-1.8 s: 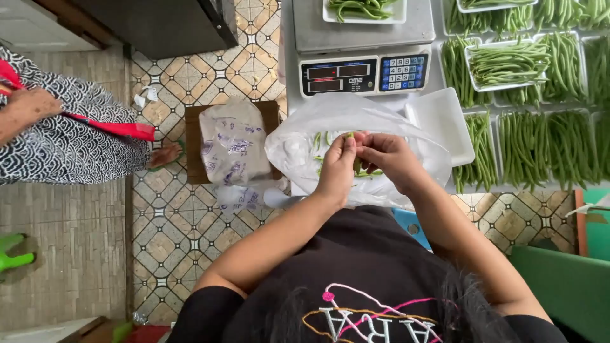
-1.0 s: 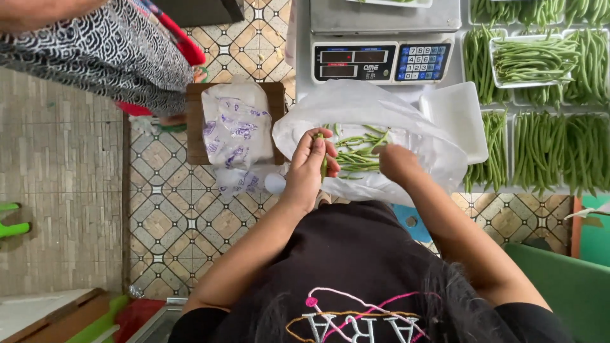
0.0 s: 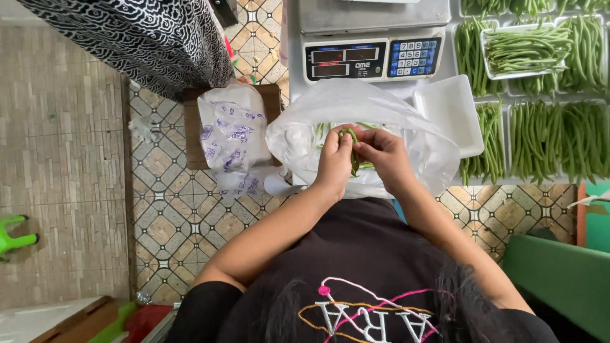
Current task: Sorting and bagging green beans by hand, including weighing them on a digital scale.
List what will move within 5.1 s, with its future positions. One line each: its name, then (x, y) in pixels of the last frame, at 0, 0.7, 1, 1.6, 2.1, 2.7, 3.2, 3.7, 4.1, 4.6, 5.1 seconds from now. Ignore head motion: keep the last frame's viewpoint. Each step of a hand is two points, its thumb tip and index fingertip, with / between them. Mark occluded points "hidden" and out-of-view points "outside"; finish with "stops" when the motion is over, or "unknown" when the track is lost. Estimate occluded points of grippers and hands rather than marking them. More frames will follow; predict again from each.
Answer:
bunch of green beans: (352, 151) (351, 171) (344, 165) (331, 130) (348, 140) (340, 144) (328, 133) (313, 135) (324, 136) (323, 147) (306, 154)
left hand: (344, 134)/(350, 128) (350, 174)/(353, 175) (342, 169)/(349, 171) (332, 134)/(340, 134) (349, 139)/(356, 137) (336, 130)/(344, 126) (329, 123)/(336, 122) (314, 122)/(321, 121) (325, 118)/(331, 118) (327, 132)/(334, 130) (311, 136)/(319, 138)
right hand: (353, 144)/(354, 137) (375, 159)/(373, 161) (378, 164)/(377, 158) (384, 149)/(385, 142) (352, 147)/(360, 129) (364, 142)/(358, 133) (347, 174)/(341, 174) (348, 157)/(349, 153) (383, 135)/(381, 134) (381, 136)/(376, 133) (346, 184)/(337, 180)

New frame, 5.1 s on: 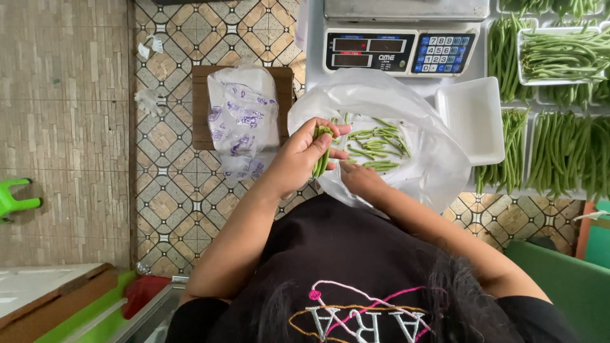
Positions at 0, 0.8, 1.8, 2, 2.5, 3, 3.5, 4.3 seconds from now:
bunch of green beans: (322, 151) (319, 155) (360, 150) (362, 148) (371, 156) (412, 168) (451, 146) outside
left hand: (329, 132)/(338, 135) (326, 136)/(334, 137) (361, 146)/(369, 146) (363, 143)/(371, 141) (377, 153)/(381, 153) (423, 176)/(426, 176) (456, 143)/(470, 136) outside
right hand: (355, 179)/(346, 174) (350, 129)/(343, 119) (369, 155)/(373, 148) (368, 151)/(372, 148) (375, 157)/(369, 154) (406, 181)/(401, 170) (455, 145)/(439, 139) outside

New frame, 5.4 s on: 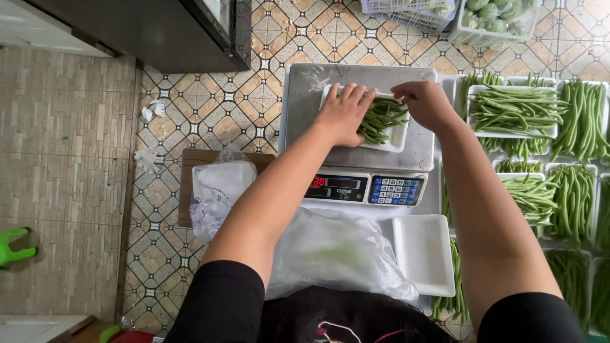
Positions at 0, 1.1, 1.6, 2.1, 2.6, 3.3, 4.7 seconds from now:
bunch of green beans: (379, 116) (363, 116) (365, 117) (365, 119) (360, 118) (360, 117) (367, 117)
left hand: (357, 137)/(374, 92) (346, 127)/(358, 90) (357, 132)/(356, 99) (361, 97)/(358, 98) (343, 86)/(351, 89) (353, 94)/(355, 86) (353, 94)/(360, 94)
right hand: (406, 95)/(394, 91) (357, 131)/(372, 97) (380, 98)/(373, 100) (378, 102)/(374, 99) (378, 98)/(375, 98) (369, 98)/(370, 95) (386, 93)/(376, 82)

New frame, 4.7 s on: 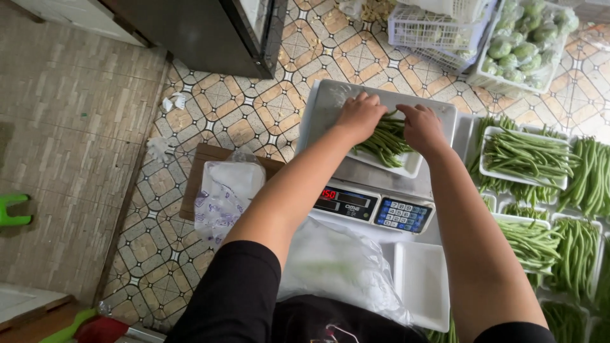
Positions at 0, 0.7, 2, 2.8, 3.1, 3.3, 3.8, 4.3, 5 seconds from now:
left hand: (375, 116)/(383, 116) (373, 117)/(379, 122) (369, 114)/(373, 119) (371, 114)/(371, 118) (382, 117)/(379, 120) (379, 117)/(379, 120) (372, 116)/(380, 119) (378, 123)/(390, 111) (261, 251)/(266, 237)
right hand: (407, 119)/(398, 107) (399, 120)/(398, 114) (402, 118)/(396, 115) (402, 114)/(395, 115) (397, 121)/(393, 119) (395, 121)/(393, 116) (396, 119)/(393, 114) (413, 119)/(423, 103) (432, 278)/(432, 264)

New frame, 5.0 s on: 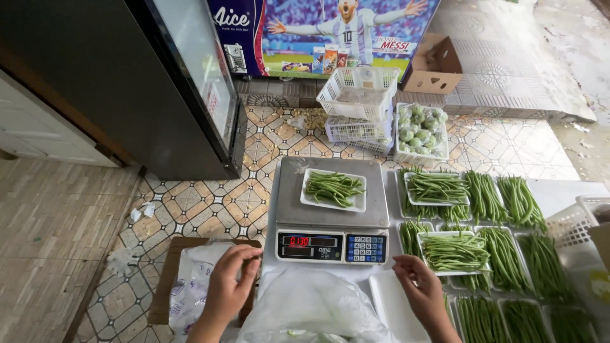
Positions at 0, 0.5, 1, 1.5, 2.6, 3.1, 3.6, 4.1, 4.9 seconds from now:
translucent white plastic bag of beans: (313, 310) (313, 310) (322, 312) (335, 307) (341, 312) (339, 314) (340, 312) (341, 313) (341, 317)
left hand: (258, 263)/(261, 252) (232, 328)/(242, 317) outside (304, 342)/(305, 289) outside outside outside outside outside
right hand: (397, 273)/(394, 264) (421, 265)/(449, 221) outside outside/(360, 308) outside (326, 328)/(322, 321) (310, 322)/(308, 318) outside/(342, 339) (332, 339)/(323, 336)

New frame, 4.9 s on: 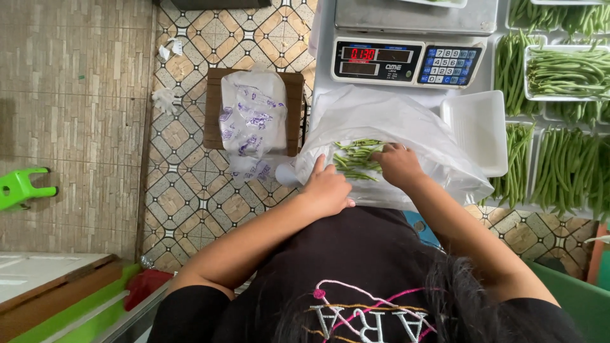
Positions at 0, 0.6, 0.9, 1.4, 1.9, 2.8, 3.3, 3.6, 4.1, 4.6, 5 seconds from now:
single green bean: hidden hidden hidden hidden (401, 117) (399, 116) (398, 116) (398, 115) (377, 124) (377, 132) (367, 138)
left hand: (355, 204)/(344, 191) (358, 209)/(346, 195) (377, 210)/(349, 197) (395, 143)/(379, 118) (401, 104)/(383, 94) (366, 144)/(364, 142) (390, 126)/(391, 120) (392, 121)/(395, 116) (374, 133)/(378, 122) (378, 129)/(377, 125) (376, 122)/(372, 122)
right hand: (387, 160)/(376, 158) (392, 159)/(386, 160) (367, 170)/(364, 170) (401, 149)/(394, 142) (408, 153)/(400, 141) (397, 168)/(395, 150) (409, 152)/(404, 140) (398, 177)/(393, 172) (391, 149)/(388, 146) (379, 141)/(382, 138) (387, 139)/(386, 131)

